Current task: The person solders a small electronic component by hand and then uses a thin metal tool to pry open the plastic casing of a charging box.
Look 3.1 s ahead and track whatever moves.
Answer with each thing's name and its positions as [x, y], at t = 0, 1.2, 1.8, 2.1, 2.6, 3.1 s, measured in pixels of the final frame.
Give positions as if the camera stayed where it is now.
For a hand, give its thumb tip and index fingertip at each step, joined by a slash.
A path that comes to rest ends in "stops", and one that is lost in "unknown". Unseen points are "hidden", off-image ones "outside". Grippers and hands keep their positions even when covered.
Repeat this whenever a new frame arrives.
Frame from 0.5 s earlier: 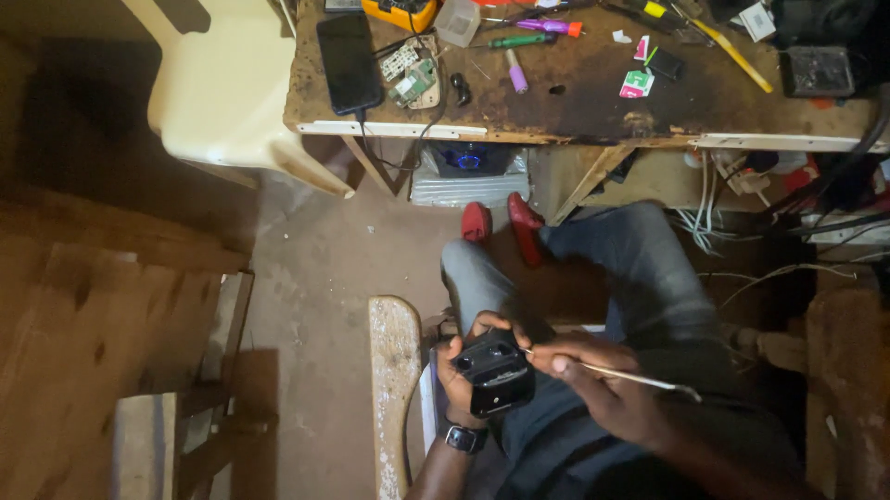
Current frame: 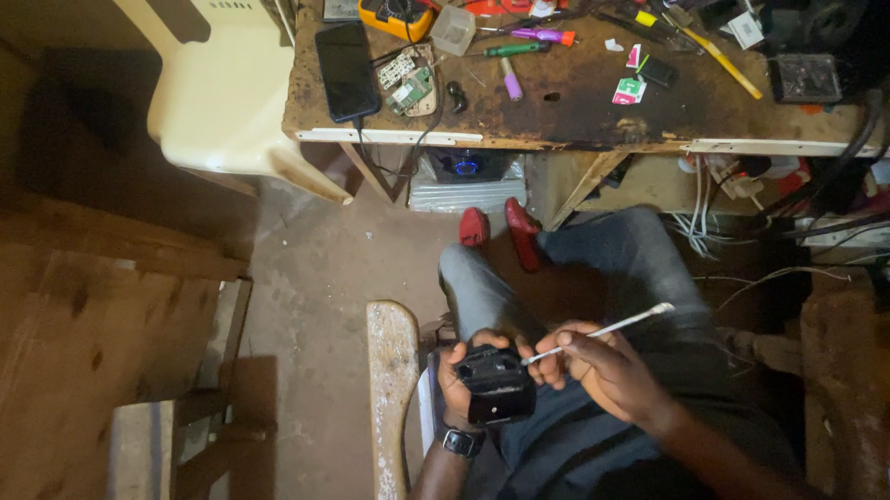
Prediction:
black plastic charging case: [496, 385] [519, 385] [520, 388] [513, 365] stops
thin metal pry tool: [598, 333] [586, 329] [581, 311] [559, 315] [534, 355] [544, 372]
left hand: [460, 346]/[501, 343] [491, 348]/[535, 338] [497, 341]/[535, 335] [480, 329]/[518, 317] [476, 329]/[516, 316] [473, 332]/[514, 320]
right hand: [563, 338]/[538, 348] [549, 346]/[538, 345] [565, 323]/[549, 329] [562, 329]/[544, 328] [539, 356]/[533, 346] [547, 358]/[540, 353]

